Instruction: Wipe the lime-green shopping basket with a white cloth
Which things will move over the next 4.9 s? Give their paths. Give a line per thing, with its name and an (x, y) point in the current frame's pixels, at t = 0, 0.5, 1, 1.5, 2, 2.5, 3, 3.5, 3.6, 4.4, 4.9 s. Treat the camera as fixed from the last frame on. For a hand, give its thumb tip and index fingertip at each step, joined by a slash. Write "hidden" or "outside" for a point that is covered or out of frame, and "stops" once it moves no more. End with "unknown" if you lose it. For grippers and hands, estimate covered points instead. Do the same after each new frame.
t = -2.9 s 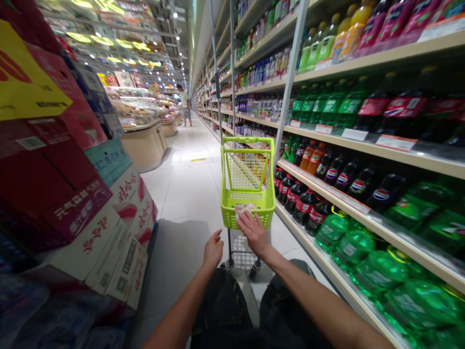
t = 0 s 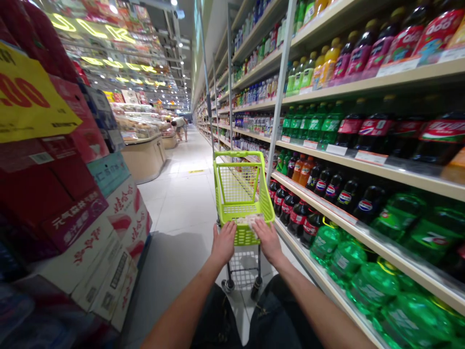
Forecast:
lime-green shopping basket cart: (242, 198) (242, 200) (245, 204) (240, 205) (233, 206) stops
white cloth: (254, 221) (253, 224) (287, 224) (288, 230) (282, 219) (281, 240) (278, 235) (259, 236) (256, 217) (230, 227) (218, 215)
left hand: (230, 238)/(238, 225) (233, 232)/(237, 228) (257, 236)/(263, 227) (247, 228)/(255, 216) (226, 221)/(233, 207) (227, 227)/(234, 209) (228, 231)/(236, 214) (218, 244)/(225, 227) (218, 244)/(224, 227) (204, 246)/(209, 225) (196, 246)/(199, 224)
right hand: (260, 234)/(250, 225) (262, 237)/(251, 228) (296, 237)/(283, 226) (293, 242)/(283, 228) (288, 232)/(281, 217) (290, 247)/(279, 237) (282, 246)/(271, 235) (266, 245)/(254, 235) (263, 238)/(252, 227) (238, 241)/(227, 234) (225, 233)/(214, 226)

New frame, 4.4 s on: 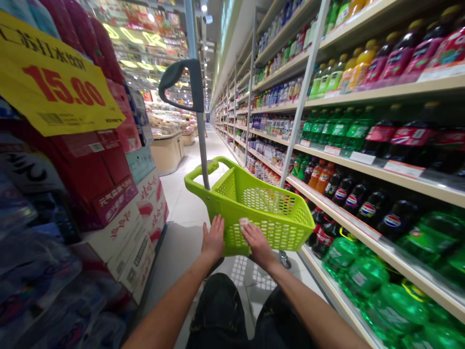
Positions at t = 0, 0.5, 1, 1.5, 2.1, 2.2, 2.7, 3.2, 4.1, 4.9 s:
white cloth: (244, 224) (233, 210) (213, 198) (202, 197) (216, 189) (222, 191) (247, 203) (277, 210) (307, 215) (300, 212)
left hand: (219, 238)/(224, 219) (212, 237)/(216, 217) (200, 239)/(203, 217) (189, 241)/(192, 219) (201, 223)/(203, 202) (202, 220)/(204, 199) (227, 208)/(231, 196) (236, 215)/(240, 200) unknown
right hand: (251, 237)/(241, 230) (240, 228)/(230, 221) (220, 217)/(211, 210) (206, 217)/(198, 212) (221, 197)/(213, 186) (229, 202)/(221, 192) (251, 213)/(244, 202) (274, 218)/(267, 208) (303, 226)/(296, 214) (294, 224)/(287, 212)

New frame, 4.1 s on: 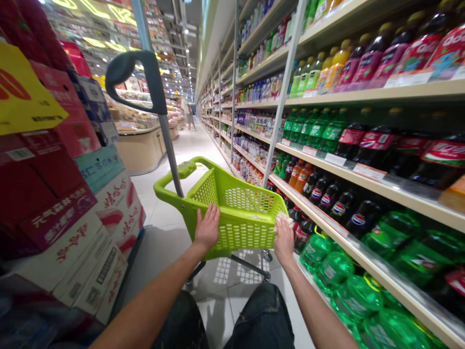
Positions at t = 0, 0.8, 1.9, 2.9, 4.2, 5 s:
white cloth: (283, 220) (275, 217) (261, 212) (249, 209) (178, 171) (192, 210)
right hand: (278, 232)/(272, 219) (270, 231)/(264, 218) (268, 227)/(260, 215) (253, 224)/(245, 211) (185, 189)/(173, 185) (194, 230)/(185, 225)

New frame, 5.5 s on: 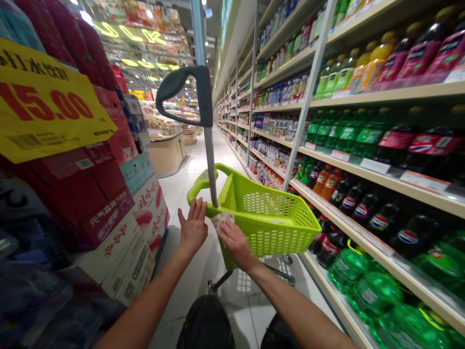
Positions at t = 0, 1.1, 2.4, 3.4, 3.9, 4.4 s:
white cloth: (222, 221) (276, 215) (296, 224) (291, 243) (276, 234) (262, 231)
left hand: (202, 222)/(207, 203) (244, 234)/(249, 216) (260, 239)/(262, 220) (257, 252)/(264, 235) (250, 252)/(257, 233) (240, 254)/(246, 234)
right hand: (224, 240)/(216, 235) (281, 231)/(271, 218) (298, 241)/(289, 227) (296, 261)/(285, 247) (281, 255)/(270, 243) (268, 254)/(256, 242)

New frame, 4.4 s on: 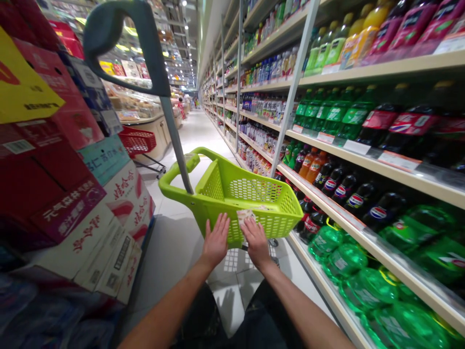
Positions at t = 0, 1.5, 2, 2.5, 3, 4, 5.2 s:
lime-green shopping basket cart: (232, 199) (237, 200) (239, 199) (240, 201) (242, 202) (245, 203) (233, 220)
white cloth: (245, 216) (204, 188) (225, 198) (248, 202) (269, 212) (236, 198) (282, 212)
left hand: (223, 239)/(229, 220) (190, 221)/(188, 200) (206, 211)/(210, 193) (219, 214)/(222, 197) (223, 220)/(226, 201) (207, 201)/(210, 195) (234, 206)/(233, 195)
right hand: (250, 237)/(239, 227) (206, 207)/(196, 197) (234, 208)/(226, 199) (258, 216)/(248, 204) (282, 228)/(273, 213) (244, 209)/(238, 192) (294, 221)/(279, 206)

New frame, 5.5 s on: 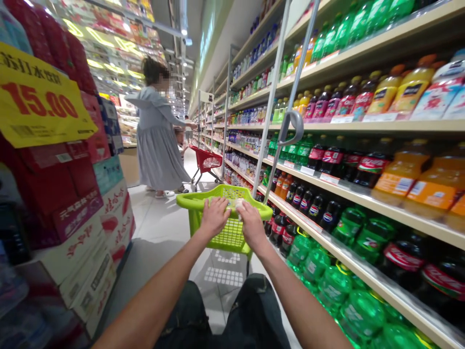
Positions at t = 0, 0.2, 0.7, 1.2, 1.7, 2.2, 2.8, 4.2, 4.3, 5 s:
lime-green shopping basket cart: (224, 215) (225, 219) (226, 219) (225, 219) (226, 219) (229, 219) (229, 218) (235, 216) stops
white cloth: (240, 205) (268, 208) (248, 204) (236, 204) (231, 201) (231, 205) (205, 202) (242, 204) (263, 211) (240, 204)
left hand: (230, 210)/(231, 202) (229, 213)/(230, 204) (222, 216)/(221, 204) (223, 217)/(223, 205) (224, 212)/(225, 202) (230, 207)/(230, 201) (210, 206)/(211, 198) (245, 212)/(246, 202) (259, 218)/(262, 208) (242, 214)/(246, 205)
right hand: (252, 216)/(242, 208) (267, 214)/(259, 206) (254, 216)/(246, 207) (244, 219)/(235, 209) (236, 215)/(229, 201) (253, 217)/(249, 206) (256, 216)/(251, 207) (270, 212)/(274, 196) (272, 212)/(275, 196) (266, 216)/(262, 205)

